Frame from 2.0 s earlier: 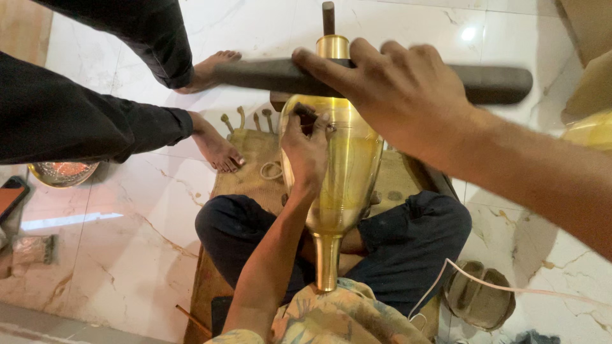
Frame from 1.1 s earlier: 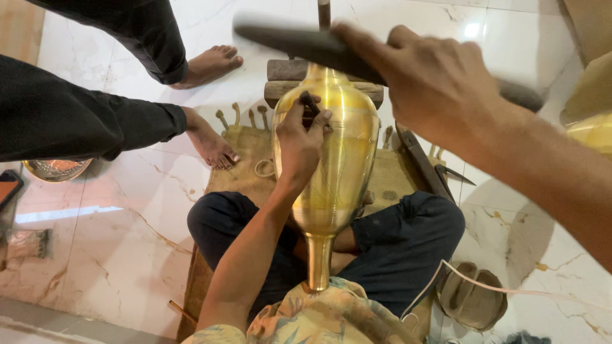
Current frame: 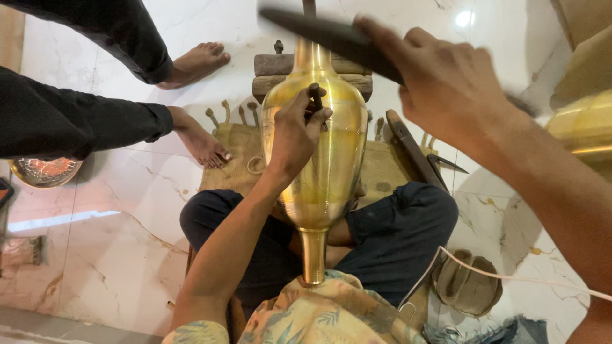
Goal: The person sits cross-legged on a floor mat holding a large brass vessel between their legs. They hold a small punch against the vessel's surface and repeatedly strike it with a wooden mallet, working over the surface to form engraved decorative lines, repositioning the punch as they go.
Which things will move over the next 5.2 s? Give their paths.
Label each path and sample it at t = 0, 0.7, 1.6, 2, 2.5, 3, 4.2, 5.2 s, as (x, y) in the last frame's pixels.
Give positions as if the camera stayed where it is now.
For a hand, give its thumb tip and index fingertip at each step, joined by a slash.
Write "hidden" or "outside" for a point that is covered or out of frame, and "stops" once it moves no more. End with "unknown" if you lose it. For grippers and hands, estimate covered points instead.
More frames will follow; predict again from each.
dark wooden mallet stick: (397, 60) (450, 89) (454, 109) (454, 120) (429, 80) (443, 132) (438, 113) (424, 135)
small metal punch: (317, 99) (323, 101) (333, 103) (336, 105) (343, 111) (345, 118) (349, 127) (345, 136)
left hand: (329, 109)/(322, 94) (332, 112)/(327, 94) (340, 118)/(338, 98) (342, 121)/(343, 99) (348, 126)/(349, 106) (347, 130)/(353, 110) (348, 144)/(350, 128) (347, 153)/(349, 135)
right hand: (410, 76)/(363, 21) (432, 91)/(385, 57) (445, 108)/(408, 57) (452, 126)/(416, 86) (429, 117)/(447, 52) (441, 146)/(421, 101) (430, 150)/(456, 99) (421, 169)/(436, 131)

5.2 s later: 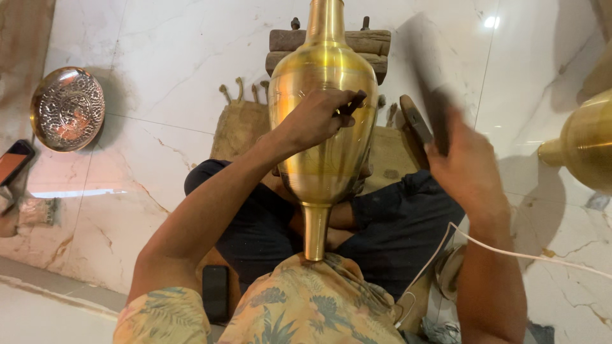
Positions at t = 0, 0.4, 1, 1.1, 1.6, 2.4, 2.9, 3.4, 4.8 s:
dark wooden mallet stick: (435, 105) (453, 148) (448, 141) (431, 101) (447, 138) (425, 138) (427, 137) (418, 151) (468, 145)
small metal punch: (353, 104) (350, 106) (345, 117) (344, 119) (340, 123) (329, 140) (327, 143) (320, 158) (228, 99)
left hand: (354, 122)/(357, 105) (351, 125)/(353, 109) (347, 135)/(351, 113) (344, 136)/(346, 119) (343, 137)/(348, 116) (335, 149)/(333, 135) (334, 151)/(331, 136) (331, 160)/(326, 148) (243, 104)/(227, 94)
right hand: (430, 142)/(448, 102) (429, 147)/(425, 104) (444, 147)/(417, 102) (424, 134)/(443, 72) (438, 143)/(414, 105) (422, 136)/(391, 106) (433, 157)/(408, 106) (415, 152)/(369, 129) (418, 176)/(436, 171)

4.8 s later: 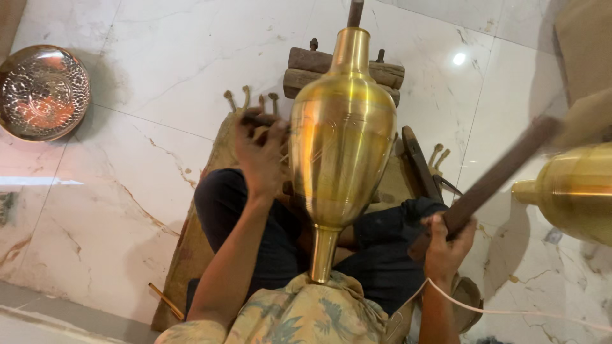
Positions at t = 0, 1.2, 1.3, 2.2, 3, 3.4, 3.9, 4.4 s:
dark wooden mallet stick: (483, 189) (324, 77) (401, 75) (452, 68) (455, 41) (457, 72) (442, 69) (389, 62)
small metal punch: (263, 119) (305, 123) (304, 123) (351, 88) (341, 85) (341, 87) (328, 98) (317, 112)
left hand: (279, 126)/(262, 114) (320, 113)/(312, 110) (316, 111)/(307, 108) (356, 103)/(366, 79) (347, 98)/(350, 79) (348, 103)/(350, 86) (341, 107)/(335, 94) (333, 114)/(324, 110)
right hand: (435, 211)/(450, 208) (354, 81)/(278, 55) (374, 87)/(303, 64) (446, 109)/(450, 46) (440, 78)/(456, 13) (459, 87)/(439, 30) (442, 75)/(407, 27) (401, 78)/(350, 30)

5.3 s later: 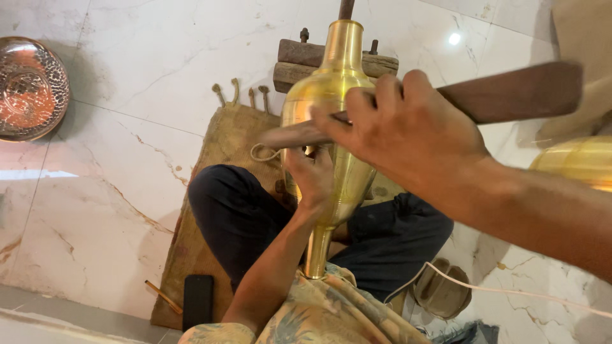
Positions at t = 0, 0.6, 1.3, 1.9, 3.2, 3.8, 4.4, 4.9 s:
dark wooden mallet stick: (421, 110) (438, 118) (398, 112) (407, 95) (471, 106) (475, 122) (456, 140) (461, 171)
small metal punch: (311, 150) (316, 148) (324, 135) (334, 125) (357, 112) (369, 112) (379, 124) (389, 140)
left hand: (321, 139)/(313, 125) (330, 135)/(317, 126) (340, 127)/(327, 120) (349, 124)/(340, 124) (367, 123)/(364, 104) (372, 126)/(373, 109) (378, 141)/(377, 129) (380, 150)/(389, 144)
right hand: (371, 124)/(302, 102) (384, 126)/(324, 104) (429, 115)/(360, 78) (442, 112)/(383, 71) (457, 119)/(442, 61) (464, 130)/(453, 81) (447, 162)/(472, 116) (423, 194)/(448, 171)

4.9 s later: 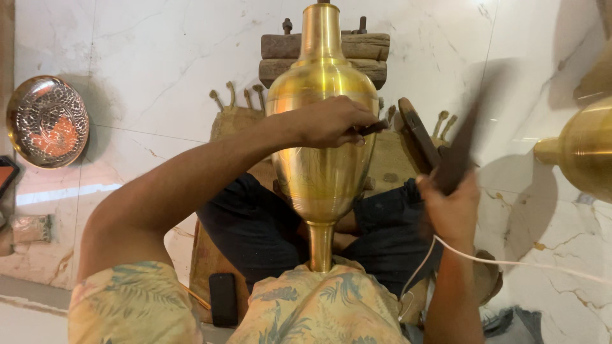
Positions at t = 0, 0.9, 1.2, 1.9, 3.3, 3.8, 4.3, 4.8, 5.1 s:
dark wooden mallet stick: (459, 153) (426, 175) (407, 157) (408, 66) (383, 85) (317, 102) (367, 119) (324, 150) (405, 142)
small metal punch: (373, 128) (379, 127) (300, 95) (303, 98) (288, 127) (287, 138) (290, 151) (295, 157) (298, 160)
left hand: (363, 141)/(374, 132) (371, 135)/(382, 135) (312, 110)/(304, 79) (311, 110)/(309, 82) (302, 129)/(294, 121) (301, 136)/(290, 130) (307, 142)/(296, 138) (308, 150)/(297, 142) (311, 151)/(297, 140)
right hand: (419, 181)/(444, 155) (405, 196)/(428, 183) (402, 182)/(427, 145) (410, 90)/(388, 29) (366, 103)/(302, 65) (348, 114)/(281, 86) (344, 122)/(274, 101) (347, 141)/(283, 124) (350, 140)/(283, 121)

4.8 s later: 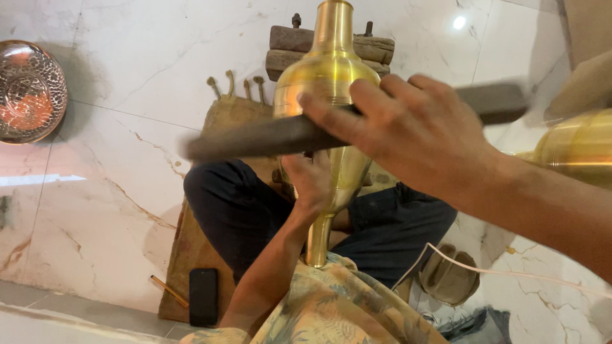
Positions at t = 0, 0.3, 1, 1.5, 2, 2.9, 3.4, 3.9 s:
dark wooden mallet stick: (359, 124) (442, 118) (437, 141) (387, 206) (374, 213) (417, 192) (444, 187) (448, 163)
small metal punch: (307, 142) (309, 146) (218, 159) (305, 229) (303, 228) (365, 102) (379, 119) (373, 114)
large brass vase: (326, 131) (326, 131) (326, 131) (326, 130) (324, 136) (326, 144) stops
left hand: (321, 136)/(311, 127) (323, 137)/(310, 126) (234, 154)/(229, 154) (328, 245)/(316, 213) (322, 237)/(307, 210) (364, 125)/(378, 95) (363, 132)/(392, 118) (357, 129)/(384, 112)
right hand: (380, 118)/(322, 94) (384, 116)/(323, 90) (448, 158)/(443, 123) (362, 209)/(378, 196) (353, 214)/(367, 205) (394, 207)/(433, 180) (415, 193)/(451, 177) (411, 167)/(425, 162)

